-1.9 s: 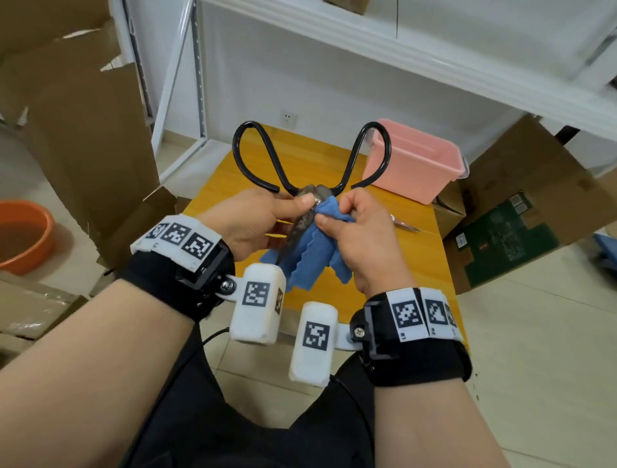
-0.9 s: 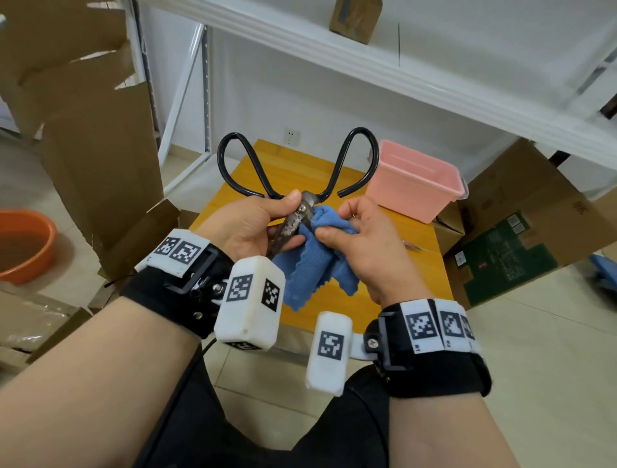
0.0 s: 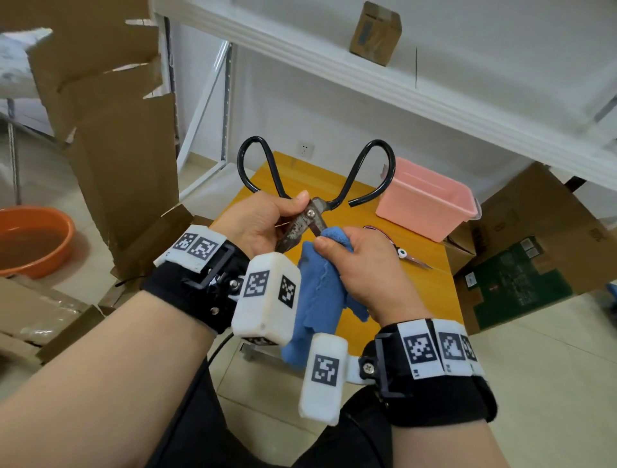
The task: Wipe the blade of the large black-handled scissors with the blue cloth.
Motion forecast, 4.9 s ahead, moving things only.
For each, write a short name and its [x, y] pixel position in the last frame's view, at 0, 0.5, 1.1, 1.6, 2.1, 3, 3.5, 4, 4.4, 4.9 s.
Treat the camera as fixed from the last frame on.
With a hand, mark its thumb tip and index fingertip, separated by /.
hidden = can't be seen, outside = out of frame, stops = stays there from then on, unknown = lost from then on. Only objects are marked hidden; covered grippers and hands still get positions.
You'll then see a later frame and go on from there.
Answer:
large black-handled scissors: [312, 211] [328, 215] [322, 214] [319, 219] [299, 225] [328, 229] [311, 256] [293, 246] [284, 241] [293, 253]
blue cloth: [319, 288] [328, 276] [328, 257] [316, 272] [305, 286] [324, 303] [336, 312] [361, 292] [359, 271] [330, 273]
left hand: [312, 196]/[316, 208] [327, 206]/[334, 216] [322, 203]/[325, 215] [320, 207]/[325, 221] [297, 210]/[305, 221] [294, 213]/[288, 223] [320, 263]/[311, 264] [304, 246]/[293, 252] [290, 237]/[287, 245] [298, 260]/[298, 261]
right hand: [316, 235]/[331, 255] [323, 222]/[337, 250] [325, 226]/[335, 223] [312, 228]/[322, 249] [301, 242]/[316, 269] [338, 242]/[348, 265] [323, 260]/[331, 271] [377, 242]/[381, 254] [374, 210]/[387, 220] [324, 248]/[330, 227]

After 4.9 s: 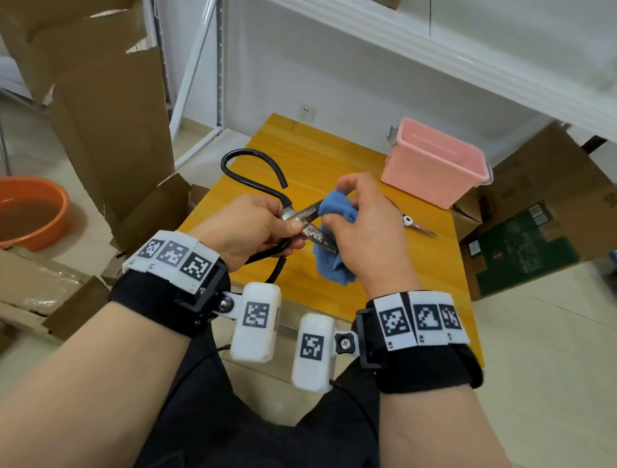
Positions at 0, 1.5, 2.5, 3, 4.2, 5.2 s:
large black-handled scissors: [294, 219] [301, 223] [288, 220] [295, 223] [307, 237] [289, 222]
blue cloth: [334, 239] [359, 249] [353, 236] [332, 249] [353, 245] [345, 226]
left hand: [300, 226]/[300, 228] [295, 232]/[300, 232] [301, 214]/[295, 229] [300, 232]/[298, 234] [301, 244]/[308, 242] [282, 229]/[290, 232]
right hand: [327, 213]/[334, 190] [367, 192]/[375, 196] [361, 191]/[371, 192] [327, 206]/[333, 199] [351, 212]/[352, 207] [357, 199]/[362, 192]

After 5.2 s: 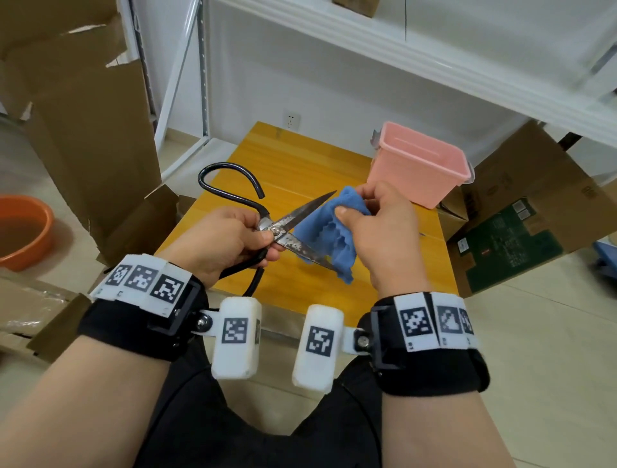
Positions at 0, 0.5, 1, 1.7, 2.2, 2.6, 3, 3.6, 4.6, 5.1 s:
large black-handled scissors: [274, 230] [279, 248] [283, 245] [289, 248] [284, 240] [250, 214] [260, 215] [279, 227] [276, 214] [271, 211]
blue cloth: [330, 232] [317, 265] [307, 269] [318, 274] [331, 275] [349, 254] [290, 265] [287, 285] [299, 281] [302, 277]
left hand: [267, 237]/[276, 240] [271, 248]/[279, 248] [279, 254]/[288, 255] [278, 248]/[285, 248] [274, 239]/[282, 239] [242, 220]/[248, 221] [252, 222]/[264, 229] [275, 239]/[272, 236] [284, 226]/[279, 224] [276, 219]/[269, 219]
right hand: [340, 204]/[344, 197] [303, 255]/[299, 247] [287, 257]/[287, 245] [302, 258]/[316, 245] [328, 250]/[343, 238] [364, 219]/[375, 212] [303, 227]/[308, 216] [289, 245]/[295, 233] [283, 226]/[294, 233] [295, 228]/[305, 238]

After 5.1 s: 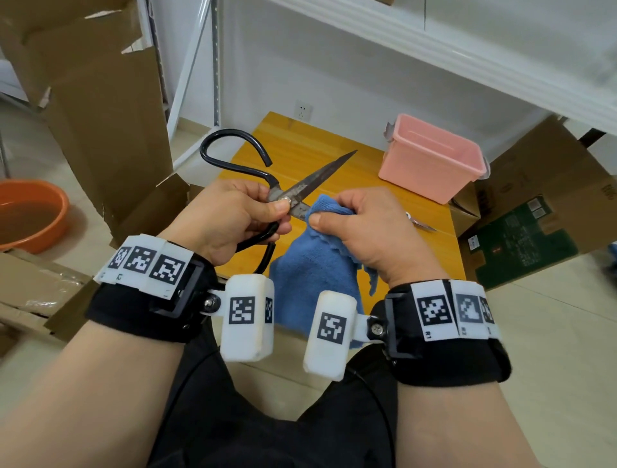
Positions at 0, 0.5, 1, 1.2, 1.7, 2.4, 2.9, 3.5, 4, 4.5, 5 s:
large black-handled scissors: [284, 199] [271, 182] [272, 186] [271, 187] [258, 186] [280, 196] [300, 208] [293, 208] [294, 207] [301, 211] [298, 207]
blue cloth: [313, 265] [336, 269] [337, 259] [336, 258] [363, 253] [338, 247] [344, 248] [323, 255] [324, 250] [355, 237] [332, 257]
left hand: [290, 207]/[282, 206] [277, 189]/[275, 189] [282, 190]/[281, 194] [282, 191]/[281, 196] [264, 189]/[261, 194] [285, 203]/[280, 210] [304, 216]/[294, 219] [288, 219]/[291, 220] stops
right hand: [308, 216]/[317, 226] [339, 207]/[351, 223] [347, 198]/[360, 214] [346, 197]/[357, 210] [381, 191]/[380, 195] [359, 186]/[356, 179] [349, 180]/[359, 183] [314, 199]/[310, 199] [311, 194]/[309, 196] [373, 171]/[370, 172] [316, 190]/[316, 193]

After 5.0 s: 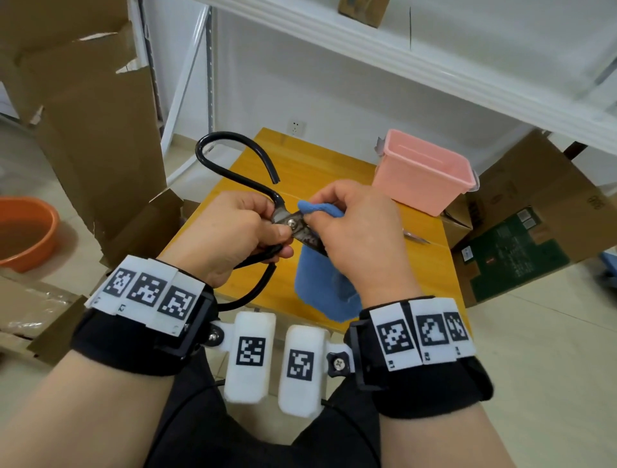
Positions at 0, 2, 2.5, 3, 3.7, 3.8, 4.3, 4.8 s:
large black-handled scissors: [289, 222] hidden [278, 215] [257, 185] [244, 188] [244, 190] [276, 204] [285, 196]
blue cloth: [324, 272] [323, 254] [304, 212] [361, 242] [325, 232] [316, 241] [293, 213] [321, 216]
right hand: [307, 205]/[307, 208] [355, 223]/[343, 225] [319, 205]/[284, 196] [395, 204]/[378, 191] [362, 209]/[361, 199] [349, 212]/[349, 201] [299, 207]/[316, 202] [332, 201]/[372, 184]

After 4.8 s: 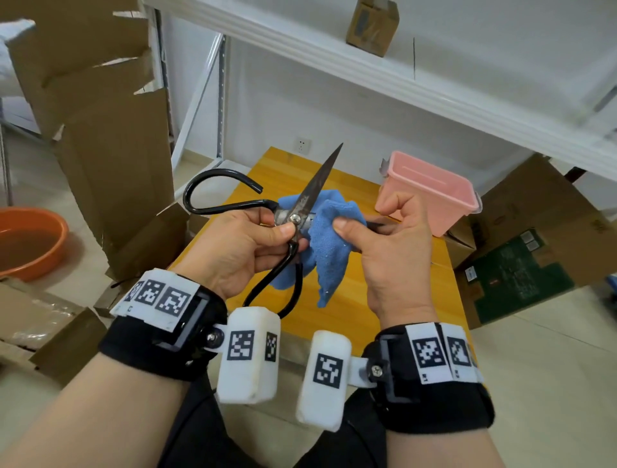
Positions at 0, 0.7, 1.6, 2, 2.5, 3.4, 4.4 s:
large black-handled scissors: [293, 219] [278, 235] [290, 252] [295, 254] [292, 191] [308, 189] [338, 189]
blue cloth: [328, 239] [371, 191] [347, 295] [357, 296] [417, 257] [407, 264] [431, 259]
left hand: [293, 229]/[283, 211] [275, 241]/[270, 233] [287, 252]/[288, 241] [293, 253]/[294, 245] [289, 199]/[287, 199] [308, 195]/[306, 194] [330, 200]/[335, 197]
right hand: [338, 224]/[377, 210] [389, 190]/[402, 165] [329, 259]/[338, 242] [344, 258]/[354, 247] [431, 215]/[434, 204] [382, 284]/[377, 285] [338, 229]/[336, 224]

